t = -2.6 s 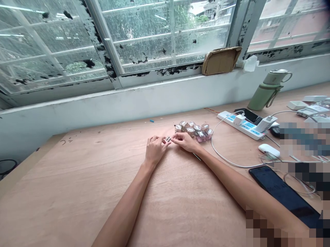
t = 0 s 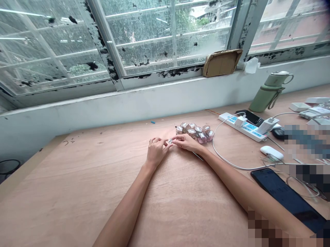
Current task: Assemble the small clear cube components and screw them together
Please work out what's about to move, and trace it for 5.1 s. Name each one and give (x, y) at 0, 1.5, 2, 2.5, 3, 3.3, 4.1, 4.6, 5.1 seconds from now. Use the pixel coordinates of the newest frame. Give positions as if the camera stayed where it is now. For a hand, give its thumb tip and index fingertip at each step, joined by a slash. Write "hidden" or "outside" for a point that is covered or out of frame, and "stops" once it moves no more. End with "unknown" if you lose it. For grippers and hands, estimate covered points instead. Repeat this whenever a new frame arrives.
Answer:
small clear cube component: (170, 141) (165, 136) (159, 133) (159, 134) (160, 134) (160, 134) (160, 135) (160, 135) (164, 136)
left hand: (171, 144)/(169, 141) (166, 140)/(163, 134) (160, 136)/(157, 131) (161, 137)/(158, 132) (161, 137)/(159, 133) (161, 137)/(159, 133) (162, 137)/(160, 133) (162, 137)/(160, 133) (165, 140)/(163, 136)
right hand: (172, 142)/(170, 143) (172, 140)/(169, 138) (167, 142)/(166, 142) (165, 142)/(164, 143) (168, 142)/(166, 142) (167, 143)/(167, 143) (165, 145)/(166, 145) (167, 143)/(166, 143) (166, 137)/(167, 139)

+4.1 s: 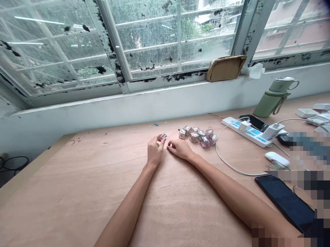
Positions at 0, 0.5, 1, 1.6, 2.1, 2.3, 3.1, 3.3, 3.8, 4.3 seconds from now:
small clear cube component: (163, 137) (164, 137) (167, 138) (169, 140) stops
screwdriver with red and clear handle: hidden hidden (190, 162) (190, 162) (190, 162) (190, 162) (190, 162) (190, 162) (190, 162) (186, 153)
left hand: (165, 139)/(163, 135) (166, 139)/(163, 135) (169, 142)/(166, 138) (170, 143)/(169, 140) (170, 144)/(168, 140) (170, 144)/(168, 140) (170, 143)/(168, 139) (170, 143)/(168, 140) stops
right hand: (168, 147)/(169, 147) (170, 145)/(169, 146) (170, 139)/(170, 141) (170, 139)/(168, 141) (170, 139)/(169, 141) (170, 139)/(170, 141) (170, 139)/(169, 141) (170, 139)/(169, 143) (170, 139)/(170, 144) (177, 132)/(176, 136)

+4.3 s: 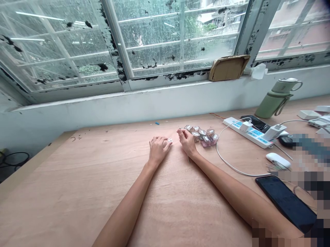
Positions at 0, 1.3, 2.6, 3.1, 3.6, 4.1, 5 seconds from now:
screwdriver with red and clear handle: (187, 152) (172, 147) (166, 155) (182, 135) (183, 136) (182, 136) (178, 134)
right hand: (178, 131)/(176, 135) (174, 134)/(172, 135) (161, 151)/(159, 144) (181, 131)/(183, 126) (182, 130)/(183, 127) (181, 131)/(182, 127) (176, 135)/(177, 125)

